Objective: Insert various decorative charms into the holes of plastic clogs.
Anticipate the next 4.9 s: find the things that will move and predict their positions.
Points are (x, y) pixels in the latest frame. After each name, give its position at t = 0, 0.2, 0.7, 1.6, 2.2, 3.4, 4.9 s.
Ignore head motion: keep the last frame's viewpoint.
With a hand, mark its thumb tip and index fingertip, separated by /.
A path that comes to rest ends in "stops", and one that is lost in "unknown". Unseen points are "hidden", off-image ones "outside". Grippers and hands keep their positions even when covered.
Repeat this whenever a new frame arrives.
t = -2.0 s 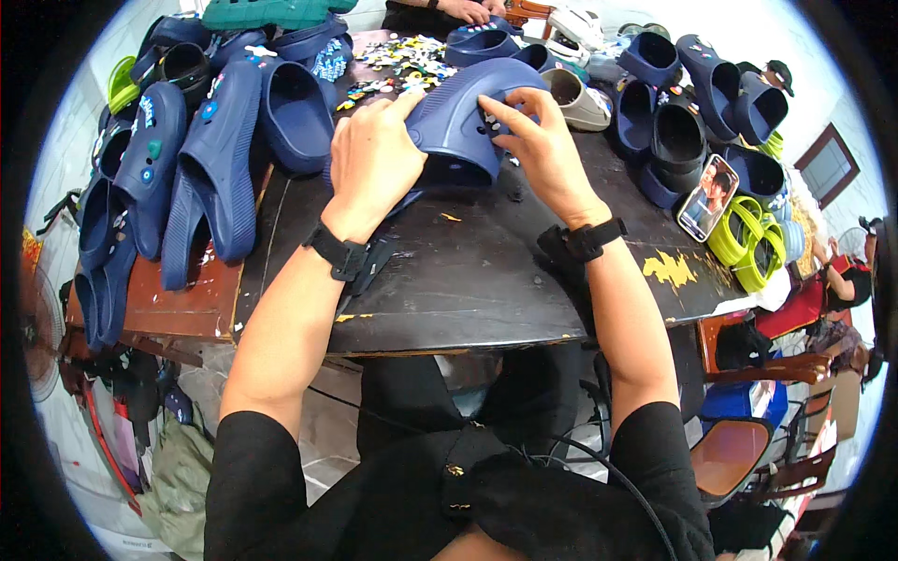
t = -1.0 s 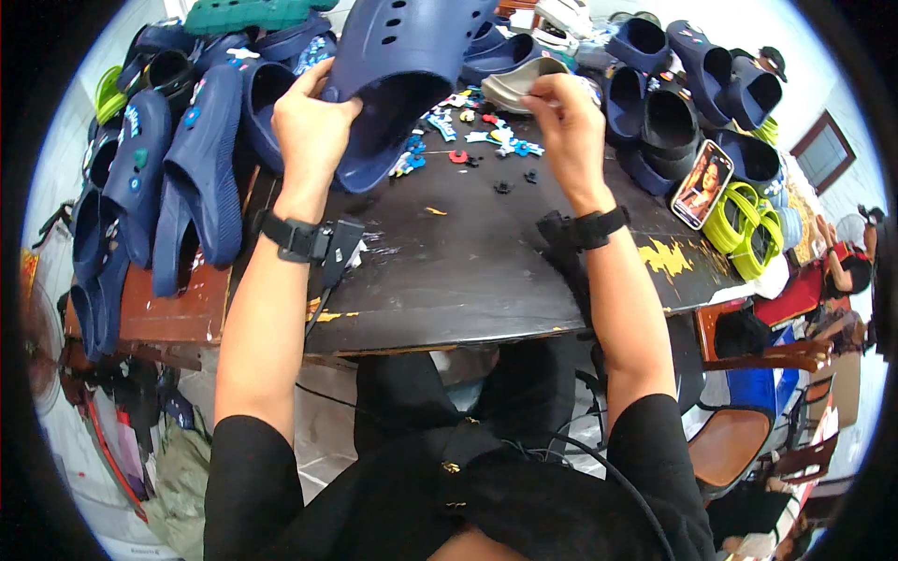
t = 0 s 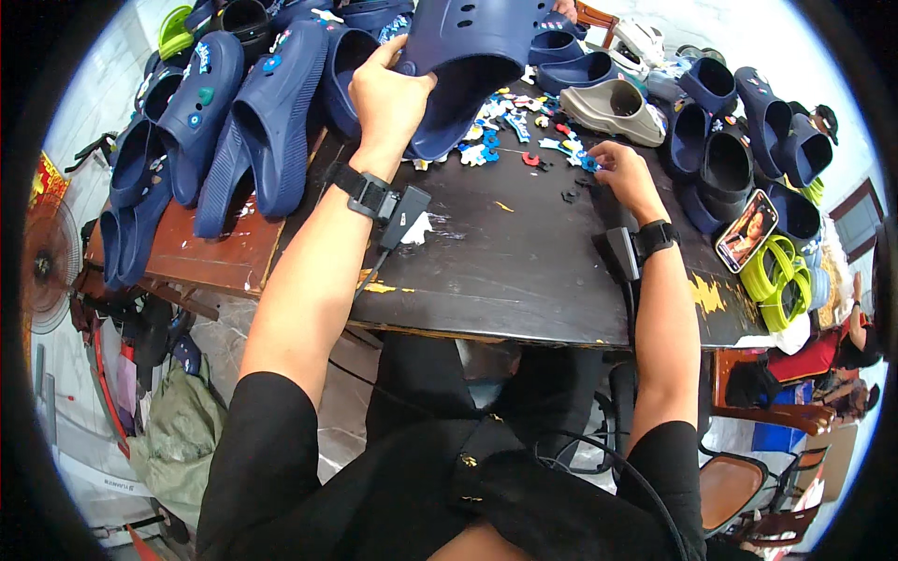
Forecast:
navy blue clog: (466, 53) (470, 55) (518, 110) (528, 133) (526, 132) (534, 111) (510, 67)
blue and white Alice charm: (585, 163) (587, 163) (628, 106) (621, 118) (612, 115) (620, 85) hidden
left hand: (425, 75)/(405, 39) (432, 78)/(411, 40) (464, 121)/(466, 78) (476, 141)/(483, 94) (471, 134)/(483, 92) (471, 121)/(477, 75) (471, 101)/(465, 67)
right hand: (600, 177)/(592, 153) (601, 174)/(596, 153) (635, 119)/(636, 113) (626, 114)/(633, 121) (620, 112)/(641, 97) (651, 108)/(651, 94) (623, 112)/(642, 104)

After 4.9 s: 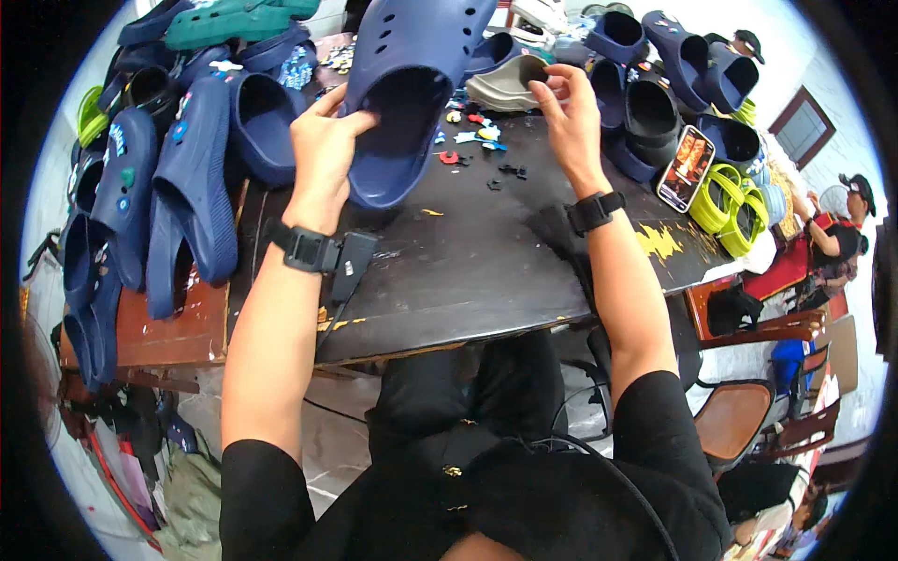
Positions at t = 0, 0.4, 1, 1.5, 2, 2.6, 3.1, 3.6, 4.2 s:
navy blue clog: (407, 73) (384, 124) (378, 95) (332, 83) (318, 77) (378, 77) (431, 95) (438, 95) (445, 103)
blue and white Alice charm: hidden hidden hidden hidden hidden hidden (476, 7) (487, 12) (505, 30)
blue flower charm: hidden hidden hidden hidden hidden hidden (499, 139) (526, 101) (532, 85)
left hand: (375, 117)/(364, 84) (351, 102)/(345, 75) (347, 97)/(333, 75) (311, 97)/(292, 79) (299, 99)/(281, 77) (352, 117)/(339, 90) (386, 136)/(382, 100) (392, 137)/(387, 97) (400, 144)/(392, 101)
right hand: (531, 87)/(548, 74) (558, 84)/(561, 84) (561, 88)/(559, 93) (540, 92)/(541, 90) (517, 149)/(514, 135) (519, 143)/(511, 130) (508, 159)/(500, 144) (519, 109)/(532, 96) (538, 89)/(544, 79)

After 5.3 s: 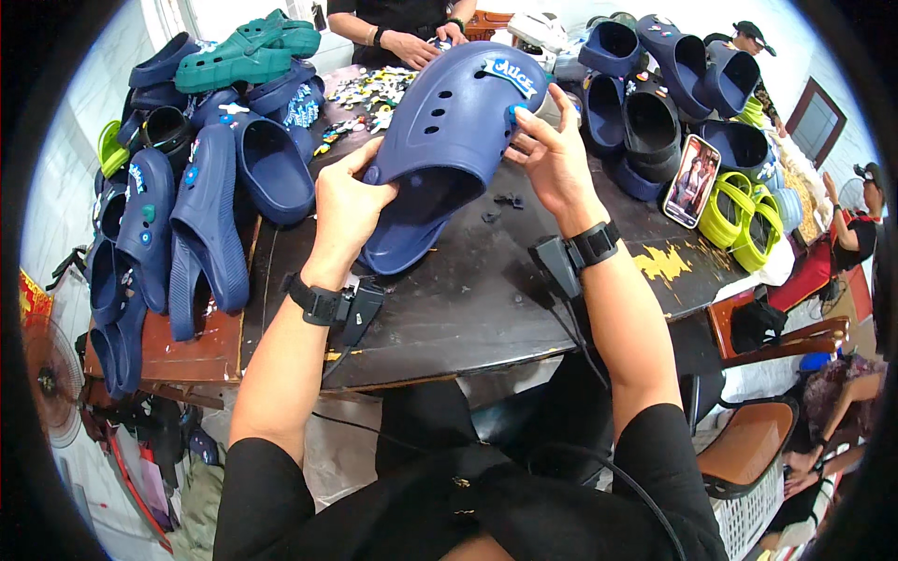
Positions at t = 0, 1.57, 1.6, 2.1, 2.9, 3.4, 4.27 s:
navy blue clog: (449, 151) (457, 132) (457, 132) (456, 135) (508, 113) (497, 133) (480, 131)
blue and white Alice charm: (511, 73) (480, 36) (480, 35) (485, 40) (515, 22) (494, 55) (464, 42)
blue flower charm: (518, 114) (511, 71) (510, 72) (511, 76) (548, 42) (520, 67) (498, 53)
left hand: (392, 190)/(389, 141) (417, 181)/(402, 139) (418, 181)/(402, 138) (418, 186)/(410, 137) (350, 150)/(350, 132) (365, 199)/(375, 172) (404, 201)/(410, 186)
right hand: (518, 115)/(551, 90) (497, 121)/(529, 63) (497, 121)/(524, 65) (513, 111)/(515, 72) (526, 133)/(550, 90) (516, 144)/(530, 109) (506, 165)/(520, 94)

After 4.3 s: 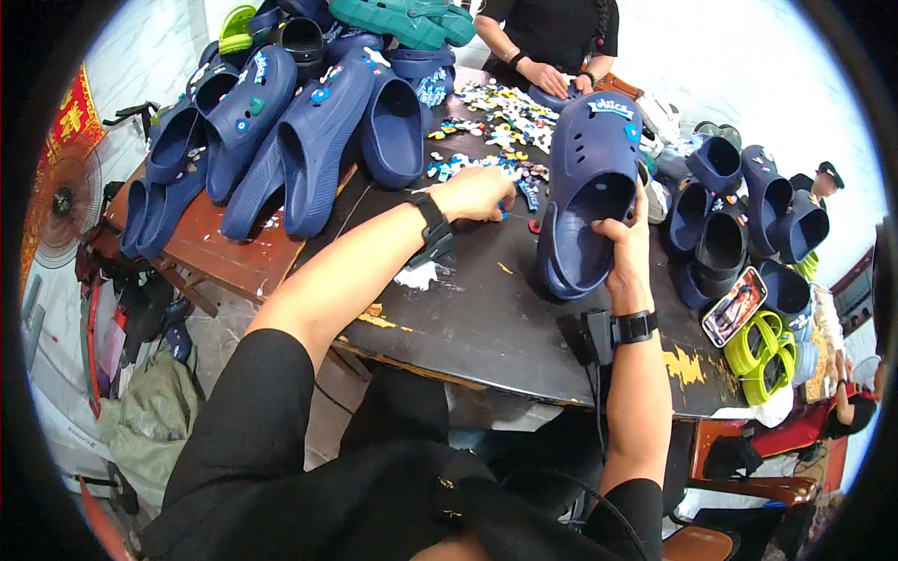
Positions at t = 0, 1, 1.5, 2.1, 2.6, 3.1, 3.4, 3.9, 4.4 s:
navy blue clog: (589, 189) (585, 182) (575, 180) (572, 188) (613, 192) (610, 194) (611, 196) (626, 192) (633, 197)
blue and white Alice charm: (610, 108) (597, 92) (586, 88) (583, 102) (646, 121) (640, 124) (641, 124) (661, 125) (670, 133)
blue flower charm: (633, 132) (624, 119) (611, 114) (605, 123) (664, 148) (656, 148) (658, 149) (677, 149) (684, 158)
blue flower charm: (504, 213) (559, 132) (542, 130) (543, 134) (613, 136) (607, 140) (608, 140) (629, 135) (638, 139)
left hand: (494, 216)/(504, 206) (561, 123)/(560, 123) (544, 124)/(524, 134) (548, 133)/(527, 141) (508, 116)/(500, 113) (485, 183)/(502, 169) (487, 184)/(493, 182) (501, 198)/(514, 186) (527, 233)/(542, 222)
right hand: (600, 228)/(633, 174) (597, 228)/(630, 163) (586, 233)/(618, 161) (583, 231)/(611, 169) (623, 220)/(653, 185) (622, 220)/(650, 186) (622, 219)/(651, 186) (637, 217)/(658, 188) (642, 217)/(669, 192)

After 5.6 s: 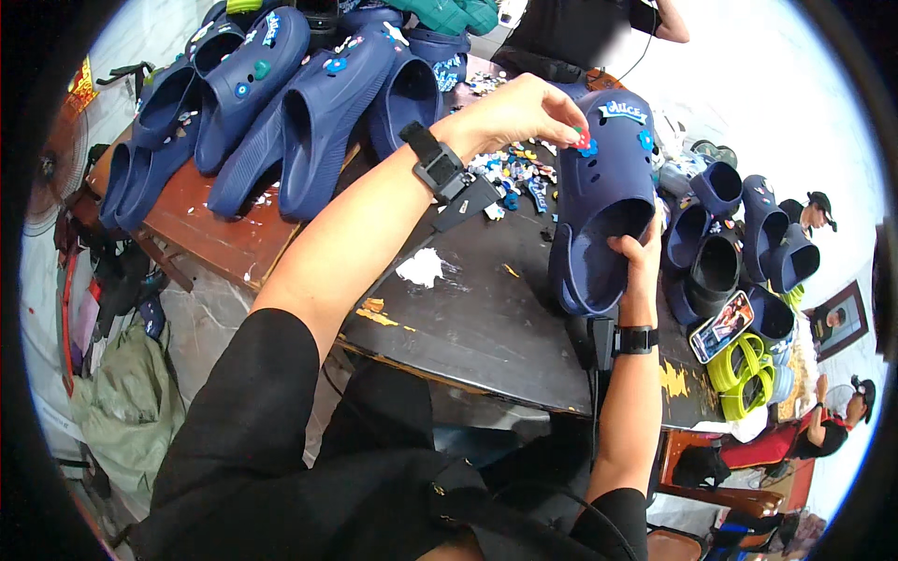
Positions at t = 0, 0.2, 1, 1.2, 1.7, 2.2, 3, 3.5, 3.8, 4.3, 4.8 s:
navy blue clog: (606, 199) (605, 200) (604, 198) (605, 199) (639, 197) (587, 149) (579, 152) (580, 151) (577, 143) (580, 145) (547, 85)
blue and white Alice charm: (624, 111) (623, 111) (629, 109) (632, 106) (689, 132) (647, 87) (653, 110) (648, 115) (646, 105) (652, 108) hidden
blue flower charm: (645, 140) (645, 140) (651, 141) (653, 140) (700, 165) (654, 114) (651, 141) (646, 144) (644, 135) (648, 139) hidden
blue flower charm: (589, 147) (589, 147) (590, 145) (592, 144) (647, 140) (590, 95) (596, 102) (593, 105) (590, 96) (595, 98) hidden
red strawberry charm: (582, 139) (593, 163) (599, 179) (599, 179) (642, 161) (572, 107) (574, 114) (572, 117) (569, 108) (573, 109) (533, 35)
small black and white charm: hidden hidden hidden hidden hidden (594, 273) (592, 258) (624, 222) (612, 233) hidden hidden
left hand: (580, 137)/(584, 132) (593, 161)/(591, 155) (598, 180)/(573, 165) (596, 179)/(571, 164) (603, 205)/(589, 138) (564, 153)/(571, 112) (558, 154)/(573, 105) (551, 157)/(568, 107) (547, 149)/(564, 99) (548, 147)/(567, 99) (531, 82)/(545, 30)
right hand: (618, 242)/(645, 183) (617, 241)/(645, 184) (615, 243)/(639, 188) (615, 243)/(643, 186) (636, 227)/(680, 199) (647, 211)/(657, 187) (590, 265)/(591, 249) (624, 222)/(620, 213) (614, 235)/(609, 224) (580, 262)/(572, 241) (615, 234)/(614, 222)

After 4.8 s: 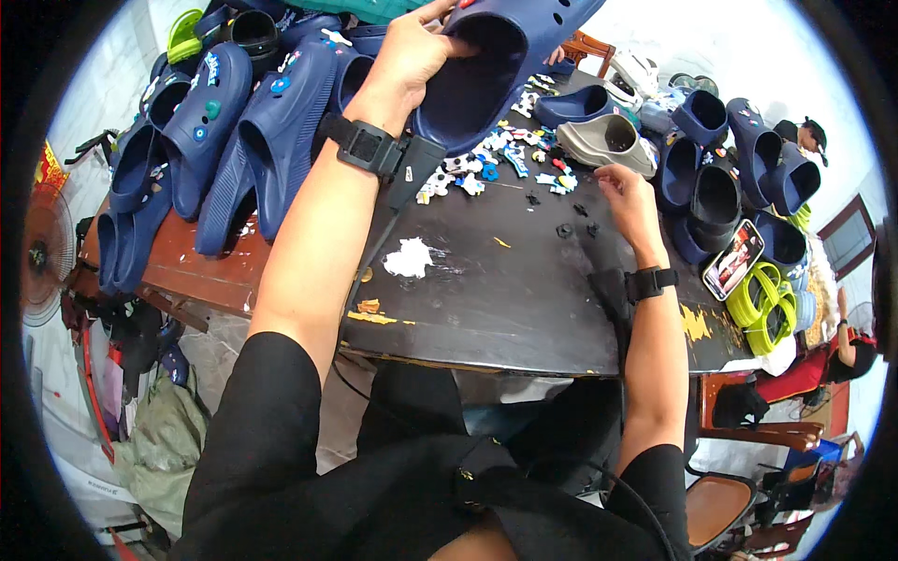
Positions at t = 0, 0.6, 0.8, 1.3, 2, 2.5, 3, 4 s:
navy blue clog: (494, 49) (463, 31) (452, 28) (450, 39) (508, 45) (525, 98) (515, 125) (508, 117)
blue and white Alice charm: hidden hidden hidden hidden hidden (589, 56) (581, 77) (568, 63)
blue flower charm: hidden hidden hidden hidden (582, 10) (589, 94) (580, 116) (573, 100)
blue flower charm: hidden hidden hidden hidden outside (523, 55) (515, 77) (502, 68)
red strawberry charm: (466, 3) hidden hidden hidden (472, 8) (500, 76) (491, 104) (480, 95)
blue flower charm: hidden hidden hidden hidden (509, 170) (616, 135) (563, 146) (548, 133)
left hand: (475, 50)/outside (448, 25)/outside (440, 18)/outside (439, 20)/outside (472, 58)/(470, 0) (486, 117)/(492, 56) (477, 146)/(480, 77) (472, 141)/(468, 70)
right hand: (603, 183)/(600, 172) (562, 153)/(551, 147) (558, 150)/(553, 147) (490, 171)/(492, 156) (519, 175)/(515, 164) (618, 141)/(620, 136) (570, 151)/(572, 143) (573, 150)/(569, 156)

